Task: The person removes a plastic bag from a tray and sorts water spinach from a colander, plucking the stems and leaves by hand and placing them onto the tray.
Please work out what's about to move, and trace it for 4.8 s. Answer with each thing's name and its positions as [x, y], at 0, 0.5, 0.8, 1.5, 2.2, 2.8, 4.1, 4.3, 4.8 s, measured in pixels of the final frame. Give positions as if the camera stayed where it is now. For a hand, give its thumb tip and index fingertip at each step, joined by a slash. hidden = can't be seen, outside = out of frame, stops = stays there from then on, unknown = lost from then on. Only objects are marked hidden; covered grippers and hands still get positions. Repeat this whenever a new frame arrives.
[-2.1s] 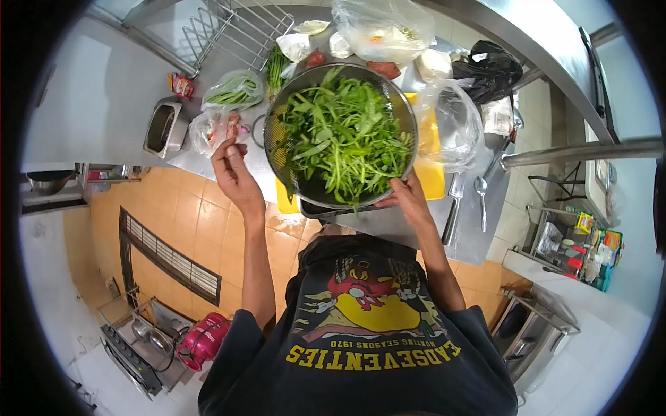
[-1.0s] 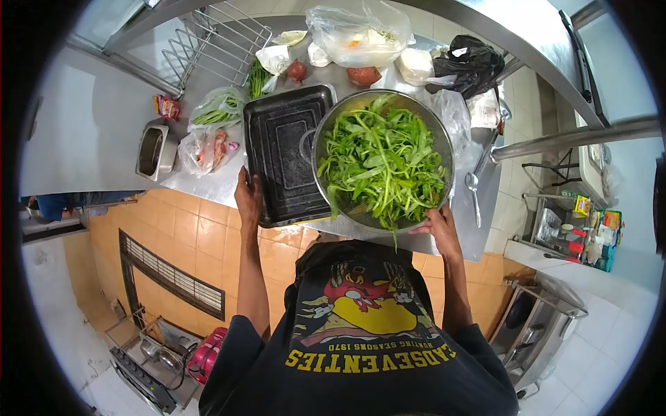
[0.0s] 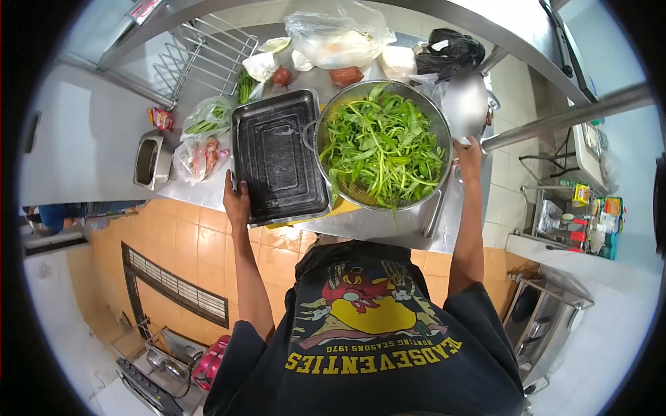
empty clear plastic bag: [461, 106] [462, 104] [467, 87] [271, 88] [260, 120] [285, 94] [309, 82] stops
left hand: [243, 182]/[228, 171] [239, 185]/[229, 174] [235, 171]/[222, 162] [239, 90]/[213, 85] [223, 106]/[219, 85] [263, 85]/[258, 72] [308, 93]/[312, 85] [329, 112]/[329, 105] [356, 117]/[357, 109]
right hand: [453, 137]/[463, 134] [495, 105]/[493, 105] [510, 94]/[509, 89] [303, 55]/[298, 49] [301, 83]/[292, 79] [305, 86]/[300, 78] [363, 74]/[358, 69] [393, 138]/[396, 135] [432, 109]/[423, 105]

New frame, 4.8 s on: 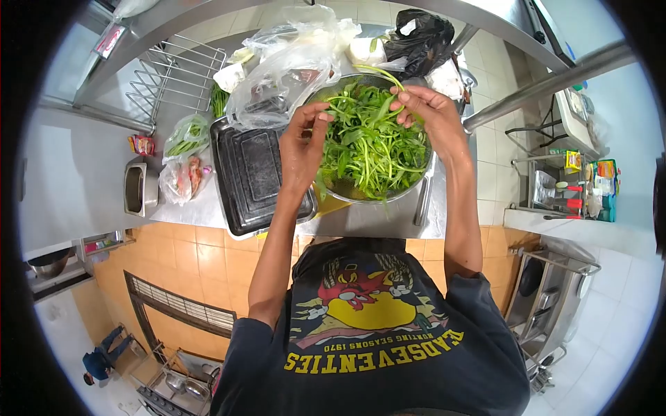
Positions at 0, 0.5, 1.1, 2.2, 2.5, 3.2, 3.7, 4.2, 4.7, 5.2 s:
thin water spinach stem: [387, 76] [349, 114] [328, 116] [336, 107] [339, 112] [343, 109] [344, 116] [347, 117] [331, 134] [300, 130]
left hand: [325, 116]/[326, 108] [344, 109]/[352, 111] [321, 114]/[330, 114] [318, 108]/[327, 109] [315, 106]/[325, 106] [330, 107]/[343, 106] [350, 121]/[347, 110] [344, 121]/[343, 117] [322, 112]/[328, 110] [277, 115]/[279, 112]
right hand: [402, 96]/[392, 93] [365, 120]/[352, 124] [362, 128]/[359, 127] [369, 131]/[364, 130] [372, 133]/[363, 136] [371, 119]/[370, 115] [362, 116]/[362, 111] [359, 120]/[359, 115] [389, 102]/[385, 98] [387, 100]/[385, 95]

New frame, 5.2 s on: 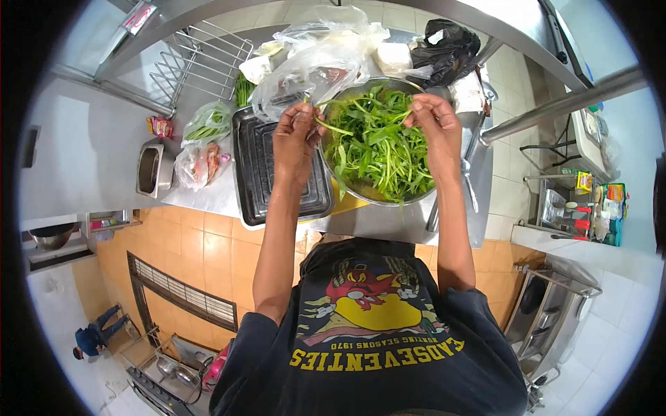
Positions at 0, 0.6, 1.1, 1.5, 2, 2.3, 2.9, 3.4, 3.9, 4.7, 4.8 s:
thin water spinach stem: [327, 126] [281, 164] stops
leafy water spinach stalk: hidden hidden hidden hidden hidden hidden hidden hidden [399, 102] [375, 116] [372, 114]
left hand: [307, 109]/[308, 106] [255, 142]/[263, 141] [324, 148]/[321, 135] [321, 148]/[316, 139] [274, 160]/[271, 147] [316, 152]/[316, 141] [354, 153]/[354, 145] [357, 151]/[359, 143] [348, 146]/[351, 137] [373, 113]/[377, 121] [367, 110]/[373, 115]
right hand: [415, 105]/[413, 99] [387, 112]/[384, 105] [344, 123]/[341, 118] [352, 121]/[349, 114] [392, 152]/[391, 144] [385, 141]/[389, 136] [390, 155]/[397, 152] [387, 150]/[394, 147] [423, 103]/[426, 100] [394, 126]/[384, 122] [397, 126]/[385, 120]

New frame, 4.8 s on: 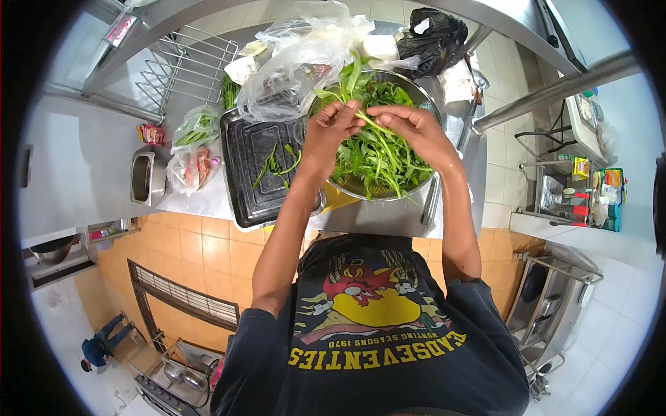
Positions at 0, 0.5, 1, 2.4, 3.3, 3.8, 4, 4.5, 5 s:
leafy water spinach stalk: [356, 109] [340, 97] [341, 110] [325, 102] [333, 111] [321, 106] [336, 109] [370, 113] [363, 110]
left hand: [351, 105]/[358, 110] [336, 95]/[347, 95] [353, 116]/[357, 106] [348, 117]/[343, 98] [354, 131]/[350, 106] [342, 134]/[335, 110] [349, 143]/[347, 118] [362, 151]/[362, 134] [363, 136]/[360, 129]
right hand: [382, 120]/[370, 114] [382, 133]/[374, 114] [391, 131]/[389, 125] [382, 126]/[383, 127] [377, 126]/[377, 128] [409, 128]/[410, 123] [412, 125]/[414, 120] [380, 121]/[376, 123] [388, 120]/[384, 117]

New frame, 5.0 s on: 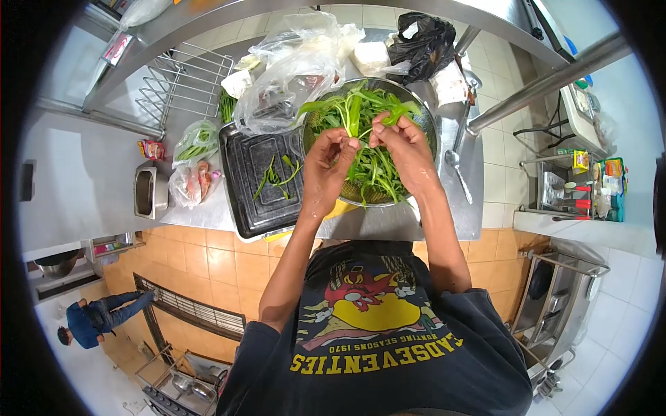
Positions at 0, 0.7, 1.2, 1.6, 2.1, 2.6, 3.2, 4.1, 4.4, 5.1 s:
leafy water spinach stalk: [353, 119] [351, 113] [347, 112] [355, 112] [357, 115] [340, 113] [343, 116] [321, 110] [343, 119] [344, 122]
left hand: [355, 144]/[351, 137] [346, 140]/[342, 131] [347, 139]/[341, 125] [347, 136]/[334, 120] [348, 140]/[344, 128] [344, 136]/[333, 110] [349, 136]/[337, 107] [326, 135]/[314, 114] [336, 145]/[326, 121] [338, 143]/[336, 123]
right hand: [377, 127]/[374, 123] [415, 116]/[420, 108] [374, 140]/[377, 135] [377, 135]/[374, 130] [368, 129]/[367, 132] [373, 123]/[369, 113] [369, 137]/[368, 127] [398, 125]/[399, 115] [381, 112]/[369, 112] [363, 123]/[356, 111]

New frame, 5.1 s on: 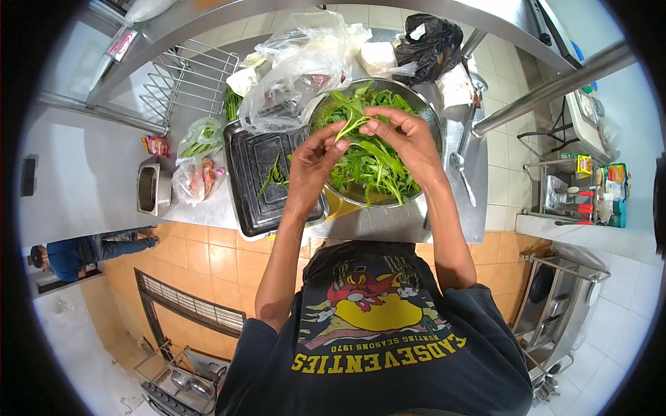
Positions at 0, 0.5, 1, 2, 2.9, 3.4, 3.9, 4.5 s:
leafy water spinach stalk: [351, 123] [338, 114] [324, 111] [323, 110] [340, 132] [330, 133] [337, 121] [243, 147]
left hand: [344, 144]/[343, 123] [330, 138]/[325, 119] [315, 133]/[307, 116] [327, 134]/[314, 117] [350, 143]/[350, 133] [353, 136]/[349, 130] [319, 119]/[323, 119] [199, 156]/[202, 151]
right hand: [370, 124]/[364, 112] [386, 126]/[385, 116] [383, 132]/[381, 127] [356, 150]/[359, 144] [371, 140]/[369, 133] [367, 132]/[365, 125] [385, 109]/[380, 108] [313, 156]/[315, 148]

